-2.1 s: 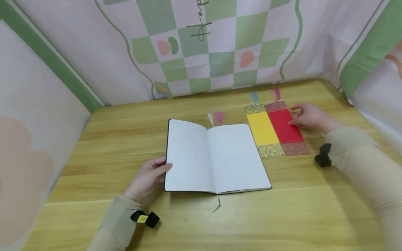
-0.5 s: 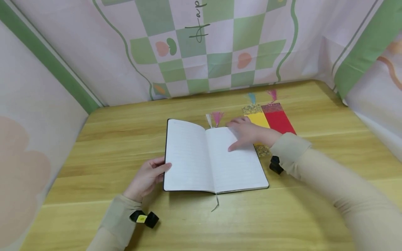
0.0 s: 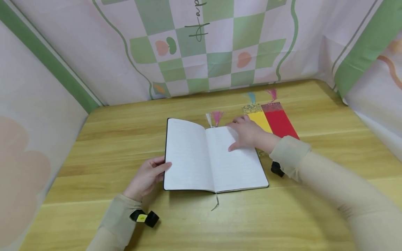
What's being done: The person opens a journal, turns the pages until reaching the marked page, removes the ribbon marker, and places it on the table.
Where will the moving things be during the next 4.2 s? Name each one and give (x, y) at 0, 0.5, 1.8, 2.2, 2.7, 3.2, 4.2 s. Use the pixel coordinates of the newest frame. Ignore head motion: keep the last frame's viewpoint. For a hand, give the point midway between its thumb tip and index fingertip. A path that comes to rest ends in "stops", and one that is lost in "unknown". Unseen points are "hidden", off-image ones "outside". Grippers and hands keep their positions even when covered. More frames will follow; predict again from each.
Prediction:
right hand: (236, 137) (242, 130) (208, 169) (204, 172) (213, 154) (235, 137) (237, 139)

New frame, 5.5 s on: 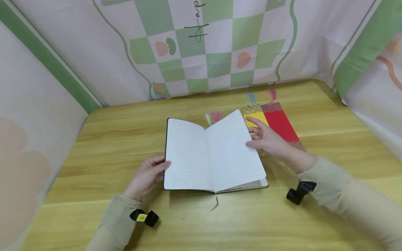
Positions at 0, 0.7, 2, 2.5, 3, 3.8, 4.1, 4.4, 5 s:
right hand: (254, 128) (227, 137) (204, 173) (232, 138) (238, 136) (238, 140) (244, 137) (247, 129) (221, 136)

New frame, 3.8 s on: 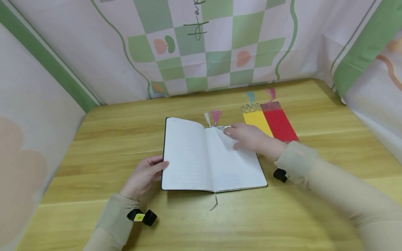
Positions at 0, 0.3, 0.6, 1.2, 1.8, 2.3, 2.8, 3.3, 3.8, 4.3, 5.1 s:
cream bookmark with white tassel: hidden hidden hidden (223, 159) (223, 159) (223, 159) (223, 159) (223, 159) (221, 159) (220, 158) (270, 115)
right hand: (237, 140) (244, 136) (246, 128) (221, 135) (195, 164) (197, 158) (235, 129) (239, 136) (234, 142) (236, 145) (287, 107)

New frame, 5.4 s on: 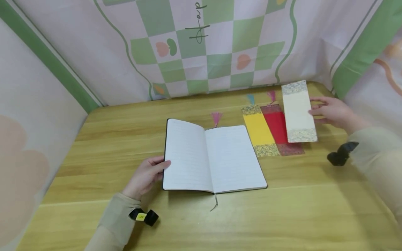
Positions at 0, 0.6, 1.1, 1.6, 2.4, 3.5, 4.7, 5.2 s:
cream bookmark with white tassel: (298, 112) (307, 125) (304, 126) stops
right hand: (314, 104) (322, 120) (317, 121) (314, 118) (258, 139) (243, 139) (231, 139) (209, 167)

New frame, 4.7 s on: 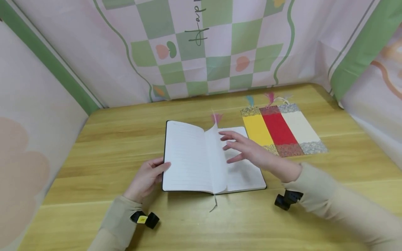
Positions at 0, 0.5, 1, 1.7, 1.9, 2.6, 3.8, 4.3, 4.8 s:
right hand: (230, 139) (208, 167) (200, 172) (235, 134) (238, 134) (237, 136) (222, 143) (200, 167) (196, 170)

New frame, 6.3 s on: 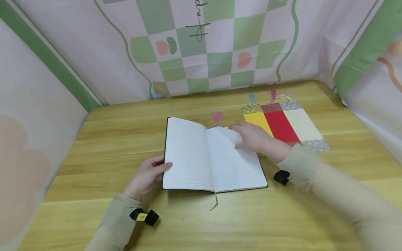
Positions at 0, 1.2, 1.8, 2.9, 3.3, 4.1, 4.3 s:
pale green bookmark with pink tassel: hidden (222, 158) (222, 158) (223, 159) (225, 157) (311, 107) (323, 114)
right hand: (241, 137) (205, 161) (198, 173) (235, 144) (238, 140) (324, 95) (338, 103)

